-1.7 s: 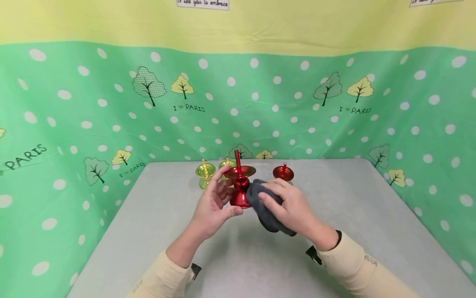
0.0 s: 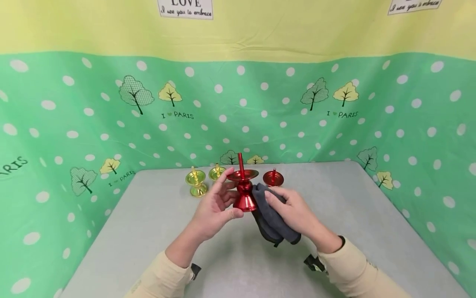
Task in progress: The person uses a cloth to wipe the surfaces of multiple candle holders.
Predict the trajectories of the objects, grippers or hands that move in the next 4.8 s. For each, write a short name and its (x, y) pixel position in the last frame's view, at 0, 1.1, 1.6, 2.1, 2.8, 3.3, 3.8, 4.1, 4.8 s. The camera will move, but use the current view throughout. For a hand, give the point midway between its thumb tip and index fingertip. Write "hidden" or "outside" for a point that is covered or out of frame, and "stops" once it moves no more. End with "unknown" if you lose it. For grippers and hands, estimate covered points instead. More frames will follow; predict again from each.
red candle holder: (244, 186) (244, 179) (240, 184) (242, 185) (237, 184) (240, 186) (239, 182) (241, 184) (235, 191)
dark gray cloth: (273, 217) (254, 197) (250, 203) (250, 208) (264, 220) (255, 201) (261, 210) (256, 195) (250, 212)
left hand: (236, 189) (231, 186) (233, 188) (233, 189) (227, 187) (232, 188) (230, 186) (233, 187) (229, 195)
right hand: (257, 198) (247, 202) (242, 208) (246, 205) (255, 200) (248, 204) (253, 197) (251, 201) (244, 214)

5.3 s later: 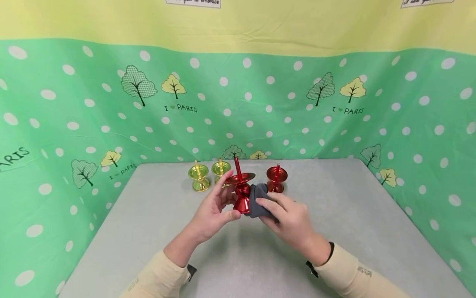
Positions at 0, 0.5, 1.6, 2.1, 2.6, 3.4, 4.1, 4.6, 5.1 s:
red candle holder: (242, 190) (243, 190) (243, 194) (244, 184) (252, 175) stops
dark gray cloth: (260, 203) (264, 213) (279, 227) (308, 223) (315, 222) (316, 224) (309, 221) (296, 221) (298, 220)
left hand: (236, 191) (236, 193) (238, 196) (240, 188) (248, 178) (246, 178) (213, 180) (217, 169) (220, 169)
right hand: (255, 208) (252, 209) (262, 213) (293, 208) (303, 205) (302, 207) (299, 202) (284, 204) (286, 205)

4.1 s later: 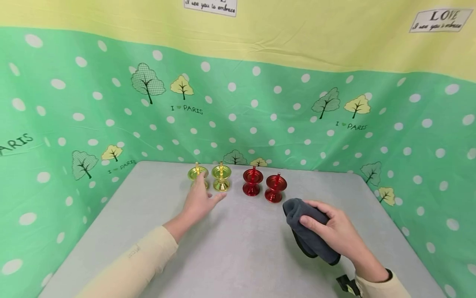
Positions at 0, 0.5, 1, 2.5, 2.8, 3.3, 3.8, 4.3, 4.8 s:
gold candle holder: (221, 177) (221, 177) (225, 178) (240, 210) (241, 209) (227, 201) (238, 207) (236, 215) (236, 212)
dark gray cloth: (309, 231) (296, 230) (298, 230) (266, 196) (268, 199) (298, 210) (257, 208) (263, 212) (257, 213)
left hand: (214, 183) (218, 172) (221, 172) (249, 213) (248, 211) (232, 195) (242, 198) (239, 201) (237, 202)
right hand: (299, 212) (285, 212) (286, 213) (252, 206) (257, 205) (285, 196) (246, 212) (251, 213) (246, 219)

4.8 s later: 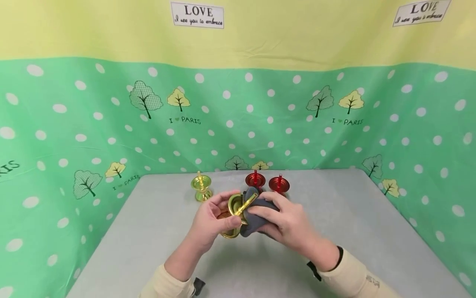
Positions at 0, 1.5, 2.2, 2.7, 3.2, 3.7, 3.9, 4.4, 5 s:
gold candle holder: (237, 214) (237, 215) (238, 217) (241, 212) (238, 219) (236, 218) (235, 217) (240, 205) (243, 206)
dark gray cloth: (258, 214) (262, 214) (265, 218) (267, 225) (262, 222) (260, 220) (258, 216) (260, 207) (264, 207)
right hand: (247, 221) (249, 219) (250, 221) (254, 215) (251, 223) (249, 222) (249, 221) (250, 214) (254, 213)

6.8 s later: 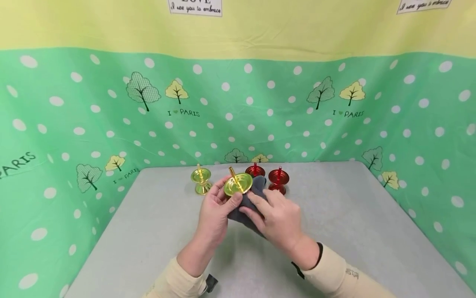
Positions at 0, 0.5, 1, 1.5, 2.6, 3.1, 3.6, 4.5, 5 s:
gold candle holder: (239, 189) (239, 186) (239, 180) (241, 168) (241, 173) (241, 173) (242, 175) stops
dark gray cloth: (251, 207) (260, 206) (252, 201) (251, 196) (254, 195) (251, 197) (253, 198) (252, 199) (258, 199)
left hand: (235, 185) (232, 180) (235, 175) (235, 166) (234, 167) (236, 169) (235, 167) (236, 171) (239, 169)
right hand: (244, 198) (248, 189) (243, 190) (244, 179) (244, 186) (247, 182) (247, 184) (247, 186) (251, 181)

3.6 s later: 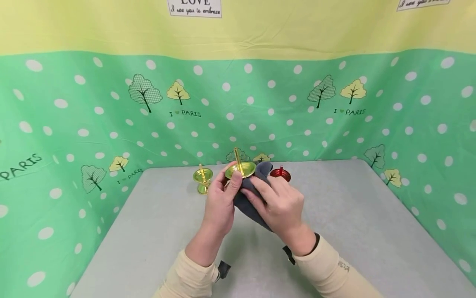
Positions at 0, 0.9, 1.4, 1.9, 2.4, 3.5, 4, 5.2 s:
dark gray cloth: (253, 197) (252, 197) (258, 197) (257, 197) (258, 196) (261, 190) (263, 191) (270, 196)
right hand: (247, 183) (247, 185) (251, 180) (246, 183) (249, 181) (255, 179) (253, 181) (257, 189)

